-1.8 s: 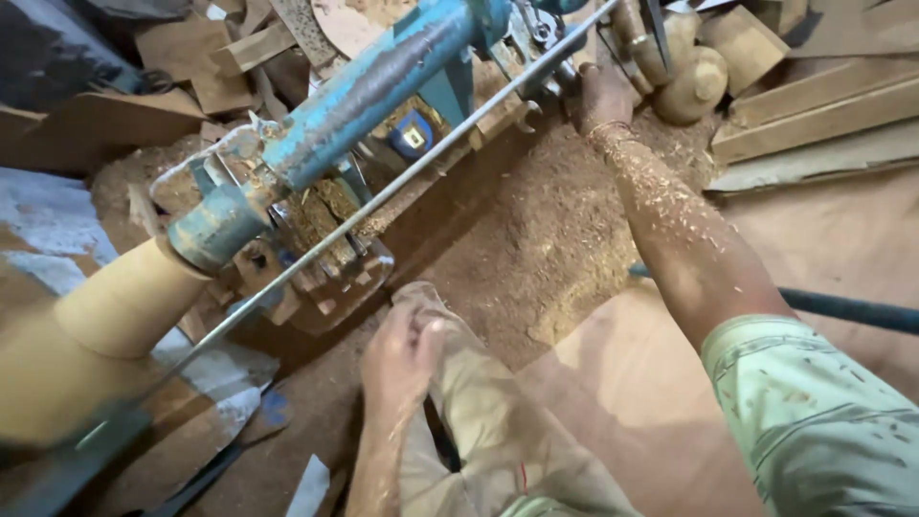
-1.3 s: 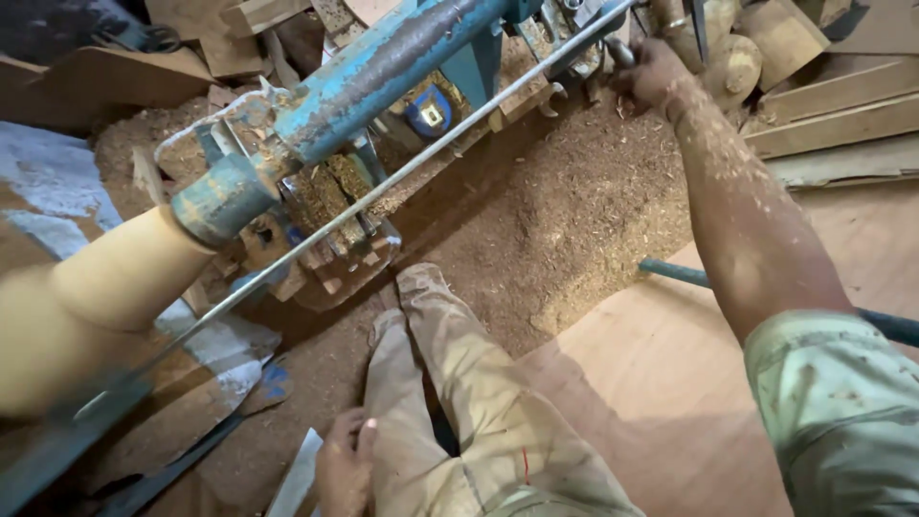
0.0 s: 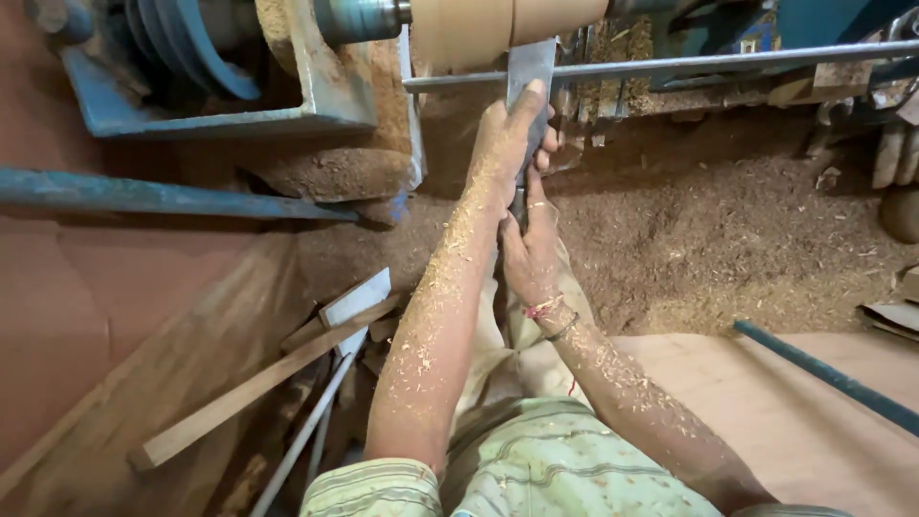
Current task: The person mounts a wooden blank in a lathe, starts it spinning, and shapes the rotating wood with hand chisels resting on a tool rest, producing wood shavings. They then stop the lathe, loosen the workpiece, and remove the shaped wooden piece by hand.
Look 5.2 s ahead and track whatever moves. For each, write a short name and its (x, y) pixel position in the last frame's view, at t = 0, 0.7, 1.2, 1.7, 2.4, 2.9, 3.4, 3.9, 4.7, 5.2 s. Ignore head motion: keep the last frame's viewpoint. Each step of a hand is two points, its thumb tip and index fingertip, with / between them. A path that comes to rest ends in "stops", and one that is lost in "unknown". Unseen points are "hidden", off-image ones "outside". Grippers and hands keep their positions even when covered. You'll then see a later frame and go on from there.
wide flat chisel: (527, 122) (520, 128) (536, 120) (544, 119) (528, 120) (527, 120) (528, 121) (526, 117) (618, 189) (618, 170)
left hand: (536, 84)/(546, 116) (532, 86)/(542, 122) (547, 80)/(559, 119) (558, 83)/(571, 118) (537, 81)/(547, 120) (540, 82)/(550, 122) (540, 84)/(553, 113) (543, 79)/(557, 107) (598, 34)/outside (594, 102)/(523, 35)
right hand: (506, 217)/(534, 166) (492, 217)/(523, 169) (514, 211)/(542, 160) (559, 211)/(541, 191) (496, 213)/(527, 170) (498, 218)/(531, 174) (510, 211)/(518, 184) (510, 210)/(536, 172) (599, 270)/(625, 224) (596, 257)/(623, 213)

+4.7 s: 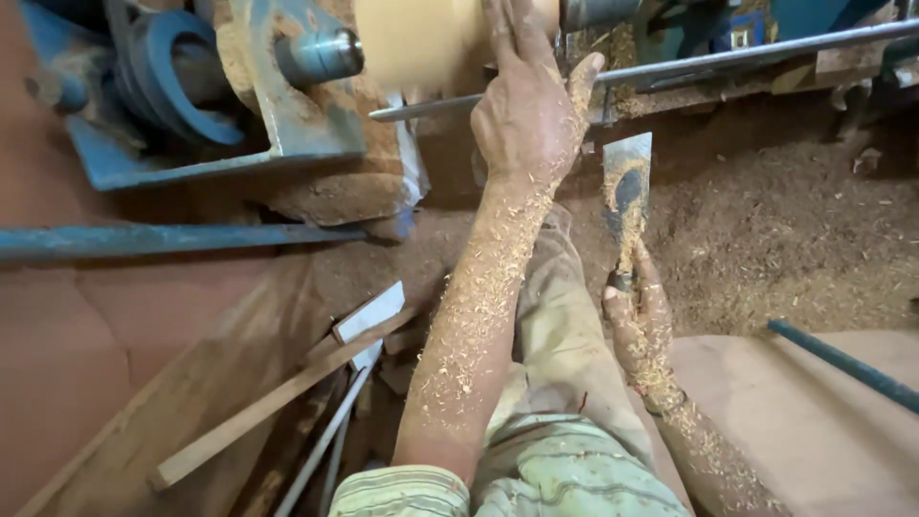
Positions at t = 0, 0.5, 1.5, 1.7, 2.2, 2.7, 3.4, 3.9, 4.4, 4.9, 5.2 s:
wooden workpiece: (452, 37) (452, 37) (452, 37) (452, 37) (452, 37) (452, 37) outside (483, 17) (495, 23) outside (565, 2)
wide flat chisel: (626, 208) (626, 190) (511, 141) (512, 139) (531, 132) (603, 159) hidden hidden hidden hidden hidden
left hand: (595, 59)/outside (593, 128)/(519, 65) (508, 123)/(525, 128) (513, 121)/(526, 121) (531, 115)/(546, 120) (596, 100)/(537, 34) (595, 55)/outside (571, 63)/outside (572, 79)/outside (624, 50)/outside (553, 48)/outside
right hand: (610, 291)/(635, 244) (606, 278)/(632, 233) (497, 236)/(522, 191) (504, 234)/(528, 189) (512, 222)/(535, 178) (594, 216)/(614, 186) (647, 167)/(685, 140) (663, 291)/(672, 272) (637, 311)/(643, 291) (841, 269)/(838, 253) (906, 166)/outside

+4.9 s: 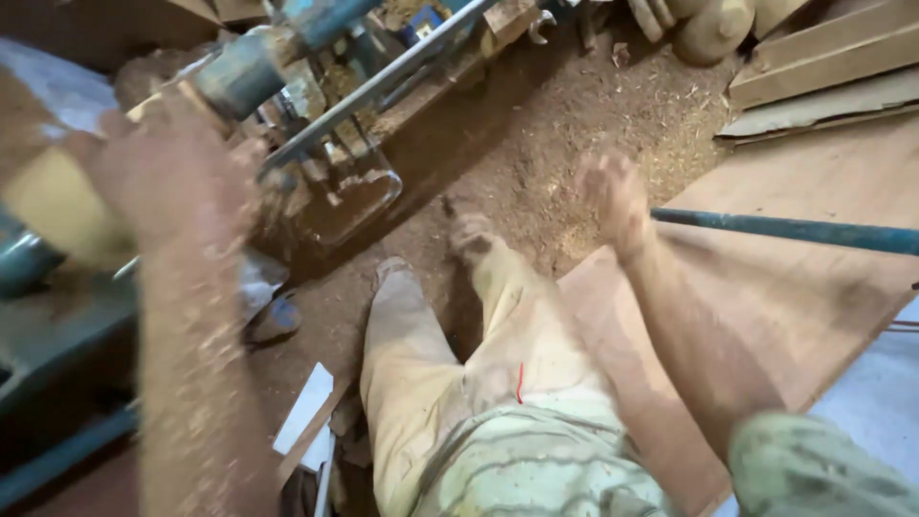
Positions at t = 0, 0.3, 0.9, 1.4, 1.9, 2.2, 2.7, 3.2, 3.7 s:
wooden workpiece: (93, 187) (161, 154) (136, 151) (56, 251) (77, 255) (83, 249) (99, 251) (118, 260) (110, 266)
left hand: (256, 146)/(154, 104) (212, 172)/(161, 144) (207, 172)/(162, 128) (159, 212)/(148, 189) (199, 221)/(174, 191) (206, 227)/(184, 184) (173, 220)/(176, 208) (182, 227)/(176, 207) (179, 256)/(165, 210)
right hand: (594, 168)/(590, 153) (603, 49)/(623, 23) (611, 48)/(614, 44) outside outside outside outside outside outside

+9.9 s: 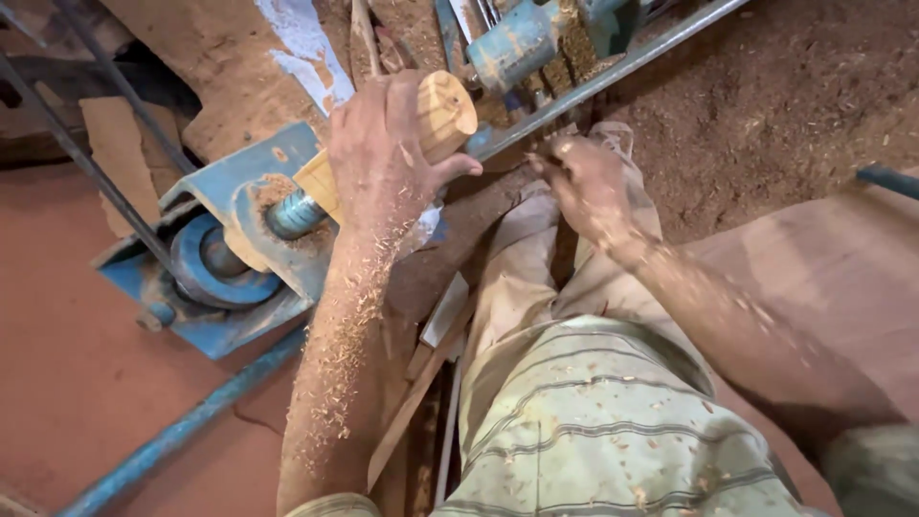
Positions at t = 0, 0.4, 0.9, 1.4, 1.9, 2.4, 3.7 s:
left hand: (479, 172)/(417, 73) (479, 173)/(421, 74) (478, 175)/(415, 79) (481, 178)/(416, 81) (477, 176)/(418, 85) (484, 177)/(427, 76) (482, 188)/(436, 95)
right hand: (554, 124)/(549, 131) (483, 95)/(480, 89) (472, 106)/(466, 92) (484, 115)/(472, 109) (481, 125)/(480, 119) (496, 169)/(501, 161) (490, 130)/(488, 119)

